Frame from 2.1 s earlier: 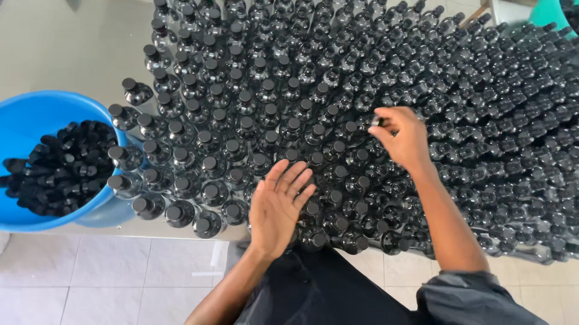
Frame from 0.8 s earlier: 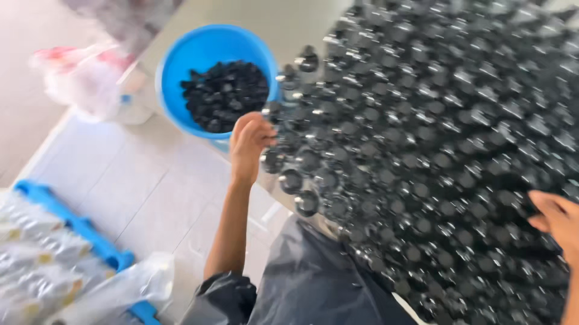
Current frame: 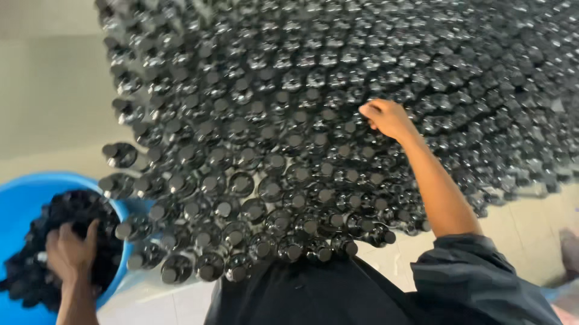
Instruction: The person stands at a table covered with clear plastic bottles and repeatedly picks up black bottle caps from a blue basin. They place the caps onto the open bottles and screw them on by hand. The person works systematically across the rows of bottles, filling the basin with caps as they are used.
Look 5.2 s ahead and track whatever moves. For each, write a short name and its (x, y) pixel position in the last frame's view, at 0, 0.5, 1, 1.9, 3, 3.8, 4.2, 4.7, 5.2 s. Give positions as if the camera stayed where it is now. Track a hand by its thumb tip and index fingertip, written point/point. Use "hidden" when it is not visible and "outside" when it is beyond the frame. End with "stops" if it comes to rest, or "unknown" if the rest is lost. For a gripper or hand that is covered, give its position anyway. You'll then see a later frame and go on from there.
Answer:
handful of black caps: hidden (28, 312) (37, 296) (310, 210) (383, 194) (362, 225) (353, 225) (416, 210) (413, 224)
black bottle cap: hidden hidden hidden hidden (396, 160) (414, 167) (404, 168) hidden hidden
left hand: (95, 221)/(73, 229) (34, 300)/(16, 304) (1, 304)/(24, 278) (306, 203)/(316, 192) (384, 183)/(384, 176) (350, 205)/(361, 201) (340, 206)/(352, 202) (413, 186)/(426, 195) (408, 195)/(425, 192)
right hand: (361, 108)/(362, 113) (327, 107)/(324, 103) (288, 170)/(280, 163) (386, 158)/(379, 153) (397, 166)/(383, 153) (415, 176)/(403, 157) (402, 170)/(397, 168) (433, 195)/(417, 172) (439, 183)/(426, 171)

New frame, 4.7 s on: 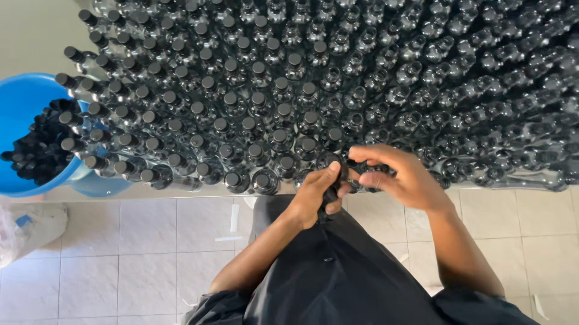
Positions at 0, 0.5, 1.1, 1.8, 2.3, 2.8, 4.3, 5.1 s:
handful of black caps: (331, 188) (325, 202) (303, 194) (329, 208) (314, 256) (273, 257) (351, 228) (351, 226)
black bottle cap: (358, 168) (386, 169) (387, 164) (386, 159) hidden hidden hidden hidden
black bottle cap: hidden hidden hidden hidden hidden (424, 178) (414, 174) (414, 170)
left hand: (335, 161)/(350, 177) (330, 170)/(355, 175) (300, 165)/(324, 167) (327, 174)/(350, 184) (325, 236)/(340, 217) (273, 227)/(293, 226) (348, 200)/(360, 199) (359, 202)/(371, 203)
right hand: (355, 178)/(348, 148) (386, 176)/(379, 159) (380, 166)/(380, 161) (383, 161)/(381, 155) (320, 258)/(325, 238) (416, 183)/(422, 169) (416, 168)/(408, 169) (414, 164)/(407, 165)

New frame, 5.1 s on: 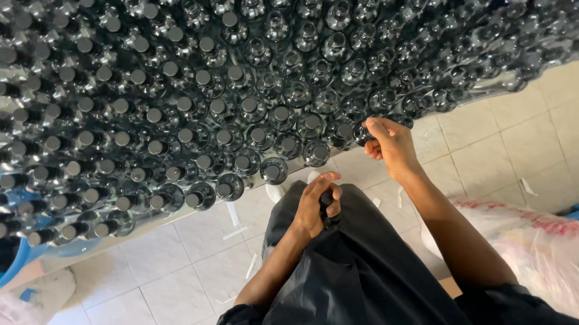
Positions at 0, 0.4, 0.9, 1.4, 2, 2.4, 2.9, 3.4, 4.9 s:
handful of black caps: (327, 204) (325, 209) (343, 206) (377, 229) (368, 217) (358, 200) (344, 202) (346, 201) (373, 199)
left hand: (326, 178)/(339, 174) (324, 182)/(341, 178) (335, 172)/(347, 181) (385, 205)/(389, 210) (374, 194)/(375, 194) (359, 183)/(363, 184) (340, 184)/(352, 177) (343, 184)/(353, 180) (365, 172)/(383, 173)
right hand: (367, 122)/(362, 123) (369, 123)/(362, 126) (344, 208)/(343, 191) (400, 134)/(398, 120) (397, 122)/(390, 121) (405, 127)/(398, 124) (352, 212)/(351, 197) (420, 110)/(428, 98) (378, 199)/(368, 176)

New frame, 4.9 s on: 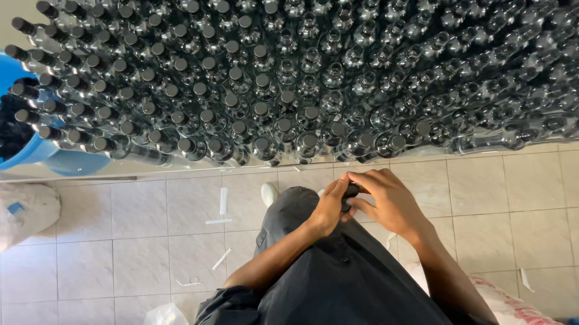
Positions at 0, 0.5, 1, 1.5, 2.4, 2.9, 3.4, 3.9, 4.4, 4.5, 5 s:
blue plastic basin of caps: (16, 113) (16, 113) (16, 113) (16, 113) (16, 113) outside (35, 19) (92, 31) stops
handful of black caps: (346, 200) (318, 203) (229, 221) (123, 259) hidden hidden hidden hidden hidden hidden hidden
handful of black caps: hidden hidden hidden hidden hidden hidden hidden hidden hidden (115, 45) (224, 100)
black bottle cap: (352, 189) (362, 127) (339, 116) (322, 106) hidden hidden hidden hidden hidden hidden hidden
left hand: (347, 171)/(364, 181) (312, 169)/(336, 164) (221, 192)/(243, 183) (102, 243)/(112, 222) (15, 148)/(40, 150) outside (75, 120)/(66, 138) (96, 30)/(72, 28) (135, 63)/(115, 46) (125, 52)/(107, 38) (235, 91)/(243, 83)
right hand: (351, 200)/(347, 174) (359, 133)/(356, 113) (341, 114)/(328, 111) (316, 112)/(322, 110) (391, 114)/(395, 100) (382, 108)/(380, 91) (351, 83)/(347, 70) (368, 93)/(361, 84) (355, 79)/(351, 70) (353, 81)/(348, 69) (231, 108)/(225, 61)

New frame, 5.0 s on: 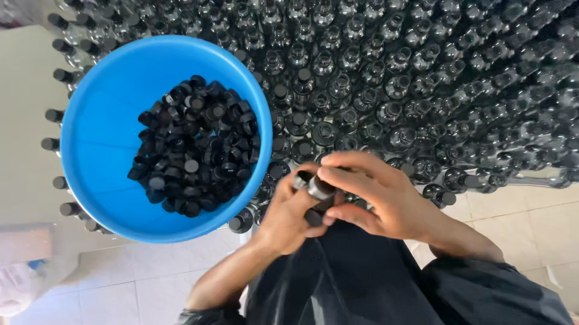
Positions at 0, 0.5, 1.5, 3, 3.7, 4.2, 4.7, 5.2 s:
handful of black caps: (314, 199) (346, 175) (326, 163) (325, 172) (319, 166) (347, 169) (336, 180) (317, 181)
black bottle cap: (321, 187) (416, 101) (399, 104) hidden hidden hidden hidden hidden
black bottle cap: hidden hidden hidden hidden hidden (370, 129) (356, 113) (353, 110)
left hand: (326, 190)/(330, 179) (348, 162)/(362, 152) (329, 153)/(336, 143) (327, 160)/(321, 163) (322, 154)/(315, 158) (350, 149)/(356, 151) (338, 159)/(347, 149) (315, 163)/(325, 152)
right hand: (327, 211)/(321, 169) (409, 108)/(420, 79) (393, 107)/(398, 113) (372, 126)/(367, 109) (373, 126)/(371, 130) (368, 141)/(356, 118) (362, 116)/(345, 107) (347, 116)/(350, 108)

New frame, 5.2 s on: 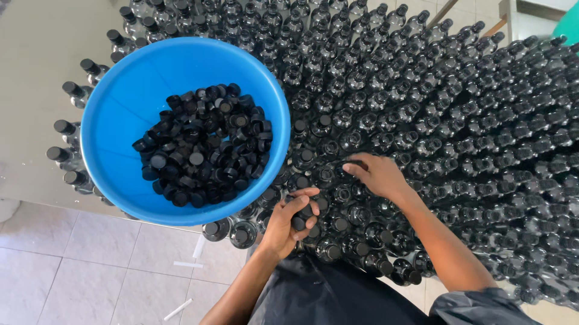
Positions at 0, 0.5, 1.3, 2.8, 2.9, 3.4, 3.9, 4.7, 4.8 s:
handful of black caps: (301, 215) (302, 204) (314, 224) (321, 248) (318, 246) (304, 237) (298, 231) (294, 229) (294, 227)
black bottle cap: hidden hidden hidden (334, 224) (340, 196) (336, 166) (331, 171) (325, 168) (325, 170)
left hand: (306, 198)/(318, 191) (307, 189)/(317, 183) (319, 197)/(328, 190) (342, 232)/(348, 239) (341, 231)/(344, 233) (326, 222)/(327, 222) (317, 212)/(321, 213) (313, 209)/(317, 211) (313, 208)/(316, 210)
right hand: (347, 167)/(351, 162) (345, 168)/(346, 170) (348, 196)/(345, 176) (338, 237)/(324, 217) (341, 207)/(331, 188) (335, 173)/(324, 159) (326, 181)/(335, 176) (319, 174)/(317, 172) (317, 177)/(319, 173)

